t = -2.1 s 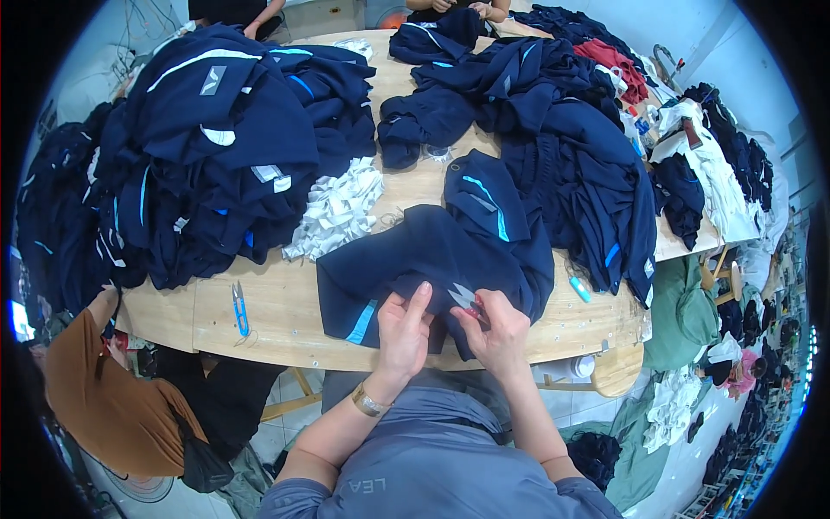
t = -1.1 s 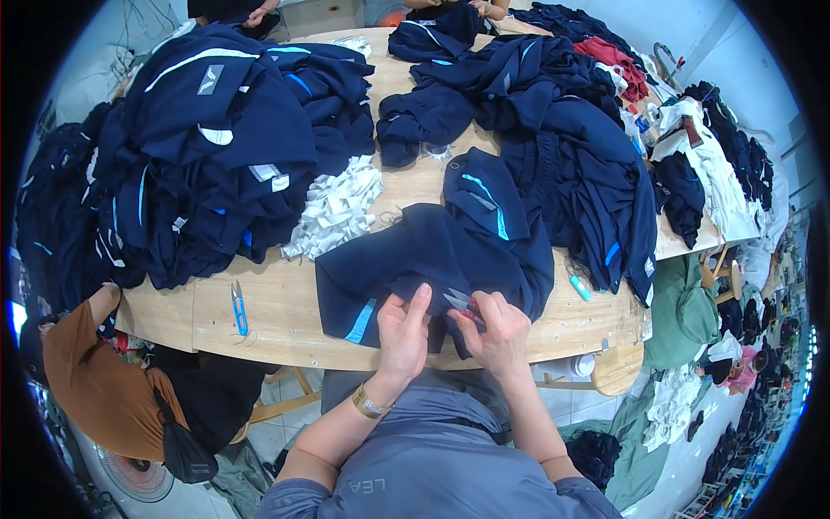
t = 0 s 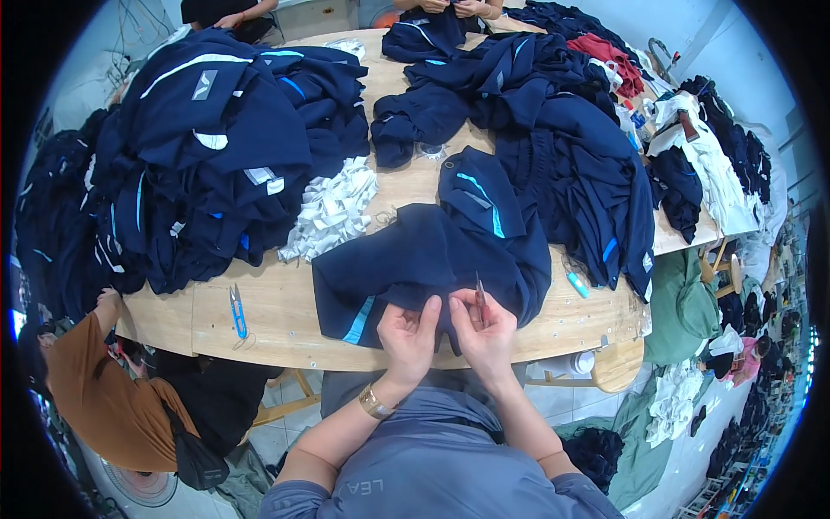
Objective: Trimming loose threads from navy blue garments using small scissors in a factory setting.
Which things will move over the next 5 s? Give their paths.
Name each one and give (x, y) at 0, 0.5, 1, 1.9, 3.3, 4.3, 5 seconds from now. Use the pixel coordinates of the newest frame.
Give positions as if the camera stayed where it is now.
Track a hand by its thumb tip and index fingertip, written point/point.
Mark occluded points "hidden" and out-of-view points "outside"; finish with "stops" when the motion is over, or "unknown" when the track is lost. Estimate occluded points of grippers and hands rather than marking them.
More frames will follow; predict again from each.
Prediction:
red-handled thread snips: (481, 298) (488, 288) (484, 294) (463, 305) (478, 315) (467, 310) (473, 304)
right hand: (452, 302)/(454, 298) (457, 295)/(457, 296) (452, 298)/(453, 298) (459, 312)/(474, 299) (453, 319)/(464, 301) (456, 300)/(463, 295) (463, 297)/(464, 295)

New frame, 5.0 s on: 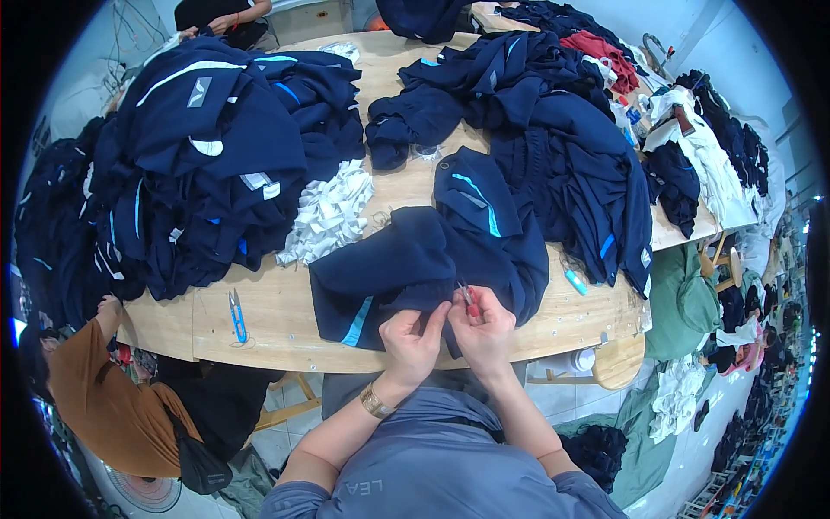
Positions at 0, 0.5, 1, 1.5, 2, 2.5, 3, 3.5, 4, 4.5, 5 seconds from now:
red-handled thread snips: (469, 304) (476, 294) (477, 308) (476, 292) (473, 305) (478, 304) (465, 314) (473, 330) (464, 311) (477, 301) (459, 306)
left hand: (441, 308)/(437, 298) (438, 304)/(436, 295) (438, 304)/(437, 293) (435, 305)/(431, 291) (444, 309)/(440, 295) (433, 304)/(431, 290) (444, 311)/(439, 293) (422, 291)/(429, 277) (423, 293)/(425, 282) stops
right hand: (459, 297)/(460, 296) (458, 297)/(456, 293) (457, 304)/(461, 302) (454, 300)/(454, 297) (456, 300)/(461, 296) (457, 306)/(457, 299) (451, 309)/(463, 299) (453, 326)/(464, 314) (448, 321)/(469, 311) (458, 311)/(475, 308) (446, 318)/(467, 309)

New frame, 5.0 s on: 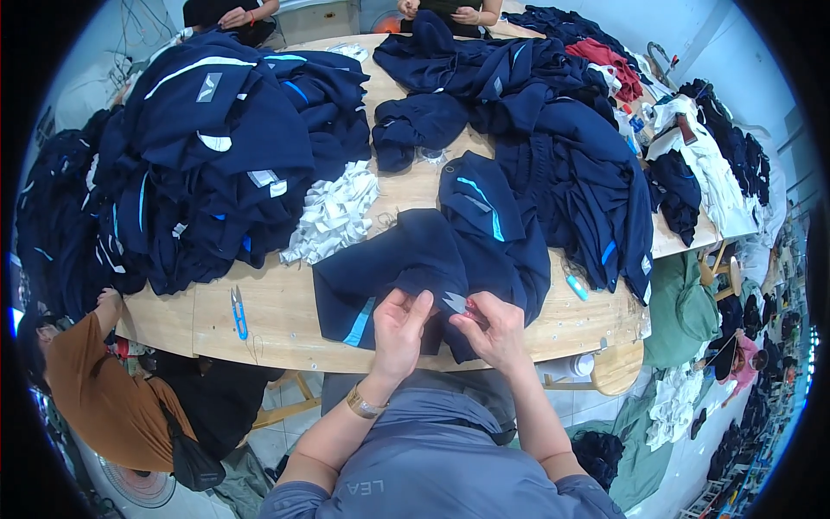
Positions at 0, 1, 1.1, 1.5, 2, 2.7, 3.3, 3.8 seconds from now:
red-handled thread snips: (462, 308) (476, 300) (478, 301) (483, 298) (473, 305) (472, 305) (459, 308) (473, 304)
left hand: (428, 295)/(432, 286) (444, 310)/(439, 303) (443, 308)/(439, 297) (432, 301)/(429, 287) (442, 307)/(438, 293) (421, 290)/(425, 279) (422, 290)/(426, 282) (435, 302)/(429, 287)
right hand: (449, 319)/(470, 311) (457, 302)/(461, 299) (457, 302)/(462, 301) (456, 302)/(458, 298) (457, 299)/(458, 295) (454, 311)/(462, 307) (447, 318)/(472, 310) (456, 303)/(455, 298)

